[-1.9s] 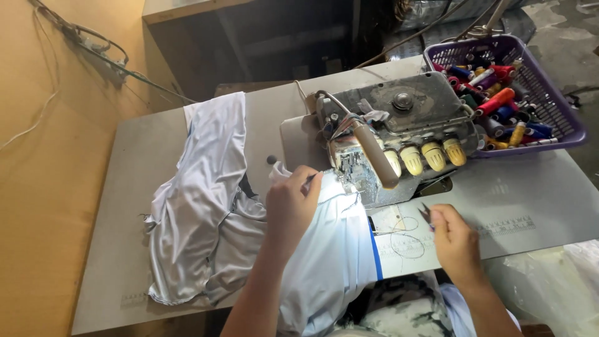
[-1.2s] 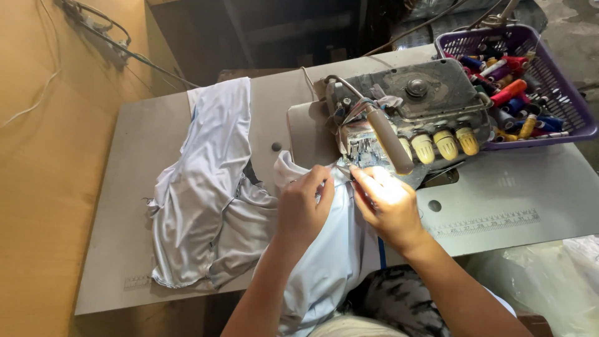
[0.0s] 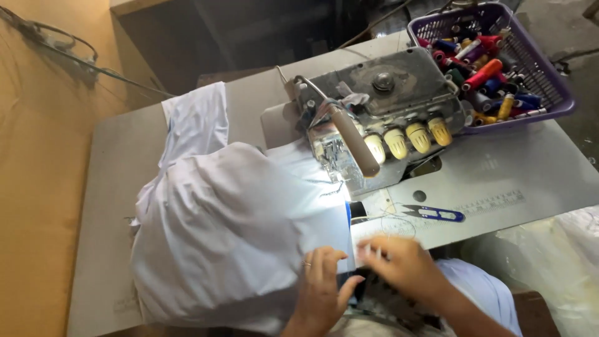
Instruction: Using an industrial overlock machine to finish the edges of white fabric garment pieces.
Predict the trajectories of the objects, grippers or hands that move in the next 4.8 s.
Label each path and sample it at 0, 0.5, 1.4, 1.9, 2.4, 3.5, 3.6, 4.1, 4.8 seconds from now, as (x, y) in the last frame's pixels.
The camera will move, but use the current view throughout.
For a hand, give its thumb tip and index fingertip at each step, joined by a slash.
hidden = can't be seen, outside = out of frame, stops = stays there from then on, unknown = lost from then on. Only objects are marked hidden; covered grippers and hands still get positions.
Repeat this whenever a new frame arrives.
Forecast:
white garment with blue panel: (239, 234) (242, 235) (240, 242) (236, 239) (238, 240) (257, 243) (251, 246) (246, 242) (240, 244)
left hand: (355, 272)/(339, 255) (344, 280)/(338, 281) (294, 280)/(297, 277) (296, 280)/(298, 278) (301, 280)/(303, 277) (365, 302)/(360, 306) (358, 300)/(357, 304) (330, 208)/(333, 204) (319, 190)/(321, 186)
right hand: (356, 259)/(356, 255) (398, 197)/(398, 194) (335, 289)/(328, 292) (345, 200)/(344, 189) (360, 237)/(358, 226) (362, 242)/(355, 255) (363, 247)/(372, 268) (366, 257)/(366, 264) (353, 260)/(366, 269)

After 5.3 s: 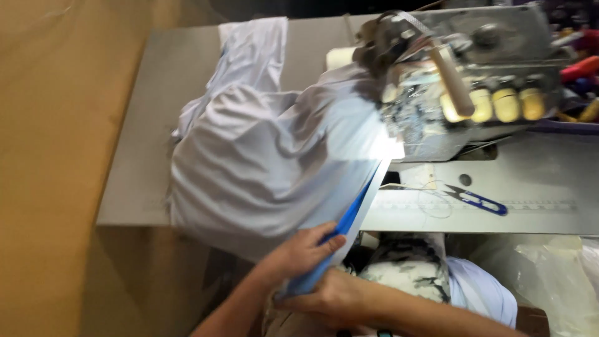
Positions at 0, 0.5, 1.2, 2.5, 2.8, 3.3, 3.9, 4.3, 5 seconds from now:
white garment with blue panel: (276, 168) (253, 181) (238, 187) (210, 187) (180, 147) (156, 159) (299, 175) (294, 156) (288, 138)
left hand: (340, 238)/(340, 228) (236, 258)/(242, 253) (219, 273)/(226, 263) (89, 259)/(87, 252) outside outside (304, 119)/(308, 118) (364, 124)/(361, 124) (326, 36)/(325, 39)
right hand: (304, 313)/(281, 308) (223, 320)/(221, 317) (212, 310)/(205, 313) (191, 286)/(192, 277) (199, 194)/(186, 189) (277, 140)/(267, 108) (363, 274)/(361, 276) (389, 254)/(386, 261) (392, 174)/(386, 175)

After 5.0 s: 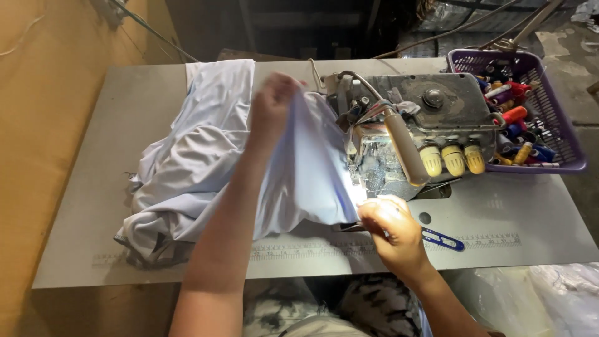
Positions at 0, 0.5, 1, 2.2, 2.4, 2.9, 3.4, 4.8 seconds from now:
blue thread snips: (440, 240) (440, 240) (440, 240) (440, 240) (440, 240) (440, 240) (440, 240) (405, 230)
white garment with blue panel: (262, 183) (246, 188) (262, 199) (249, 201) (256, 204) (254, 197) (253, 195) (225, 195)
left hand: (298, 86)/(297, 88) (250, 262)/(244, 272) (342, 204)/(336, 204) (361, 233)/(345, 220) (367, 249)/(359, 232) (349, 218)/(351, 216) (351, 212)/(355, 210) (311, 172)/(292, 157)
right hand: (364, 217)/(359, 219) (344, 205)/(341, 205) (359, 290)/(363, 289) (368, 226)/(365, 220) (381, 239)/(376, 241) (374, 288)/(365, 294) (370, 240)/(364, 242) (395, 235)/(402, 210)

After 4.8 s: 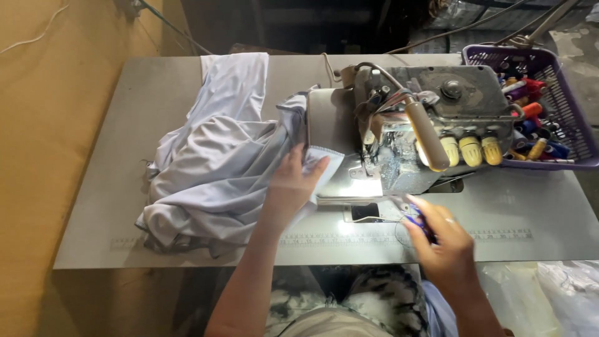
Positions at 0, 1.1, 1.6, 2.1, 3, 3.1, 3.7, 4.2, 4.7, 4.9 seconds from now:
blue thread snips: (416, 218) (451, 232) stops
white garment with blue panel: (239, 183) (289, 224) (396, 281) (464, 317) stops
white garment with black trim: (230, 88) (230, 88) (230, 88) (220, 151) (223, 177) (227, 172) (237, 163) (265, 197) (266, 207) (265, 208)
left hand: (324, 161)/(305, 146) (404, 335)/(415, 311) (292, 251)/(298, 234) (146, 176)/(163, 164) (166, 159)/(171, 154) (173, 155)/(177, 146) (183, 132)/(169, 125) (332, 179)/(332, 178) (362, 194)/(368, 180) (363, 195)/(364, 194)
right hand: (407, 223)/(415, 198) (353, 327)/(358, 274) unknown

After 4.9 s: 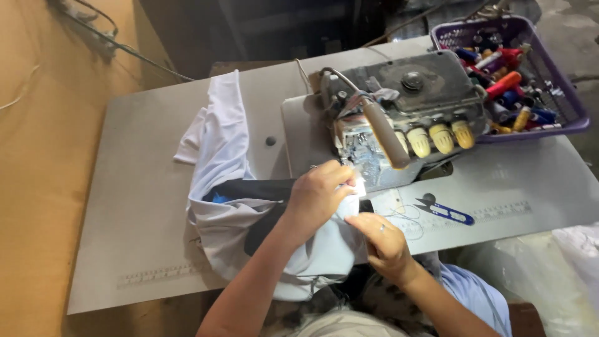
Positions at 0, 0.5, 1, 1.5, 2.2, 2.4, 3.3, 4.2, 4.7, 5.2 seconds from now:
white garment with black trim: (262, 215) (266, 213) (266, 210) (260, 213) (254, 213) (271, 196) (272, 188) (261, 193) (261, 203) (269, 191)
left hand: (347, 189)/(347, 188) (341, 190)/(342, 169) (338, 172)/(334, 163) (328, 167)/(330, 172) (333, 243)/(339, 232) (304, 207)/(304, 220) (326, 229)/(322, 201) (301, 221)/(295, 213) (373, 236)/(347, 195) (285, 189)/(309, 194)
right hand: (372, 238)/(351, 219) (364, 223)/(360, 222) (366, 204)/(359, 200) (363, 211)/(357, 211) (375, 230)/(357, 225) (387, 247)/(379, 243) (364, 199)/(359, 196) (351, 211)/(354, 208) (360, 216)/(351, 210) (367, 231)/(365, 226)

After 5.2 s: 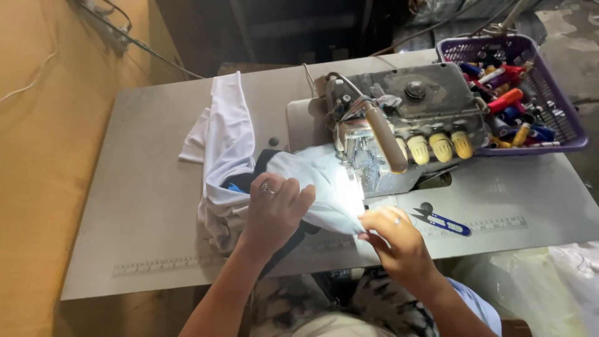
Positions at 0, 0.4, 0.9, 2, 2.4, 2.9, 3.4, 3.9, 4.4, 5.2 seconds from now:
blue thread snips: (444, 222) (444, 222) (444, 222) (444, 222) (444, 222) (444, 222) (444, 222) (434, 221) (396, 220) (408, 214)
white garment with black trim: (267, 187) (268, 192) (252, 193) (261, 198) (258, 193) (256, 189) (248, 187) (246, 188) (241, 187) (262, 222)
left hand: (282, 187)/(306, 193) (356, 274)/(368, 269) (314, 279)/(306, 274) (326, 256)/(330, 251) (351, 243)/(356, 238) (345, 208)/(340, 204) (328, 187)/(334, 191) (321, 173)/(336, 167) (324, 173)/(313, 151) (293, 255)/(297, 234)
right hand: (361, 233)/(358, 228) (356, 218)/(351, 218) (349, 212)/(353, 214) (357, 226)/(351, 224) (360, 220)/(352, 216) (355, 209)/(352, 210) (356, 207)/(354, 201) (432, 236)/(435, 215) (386, 228)/(386, 198) (413, 214)/(416, 199)

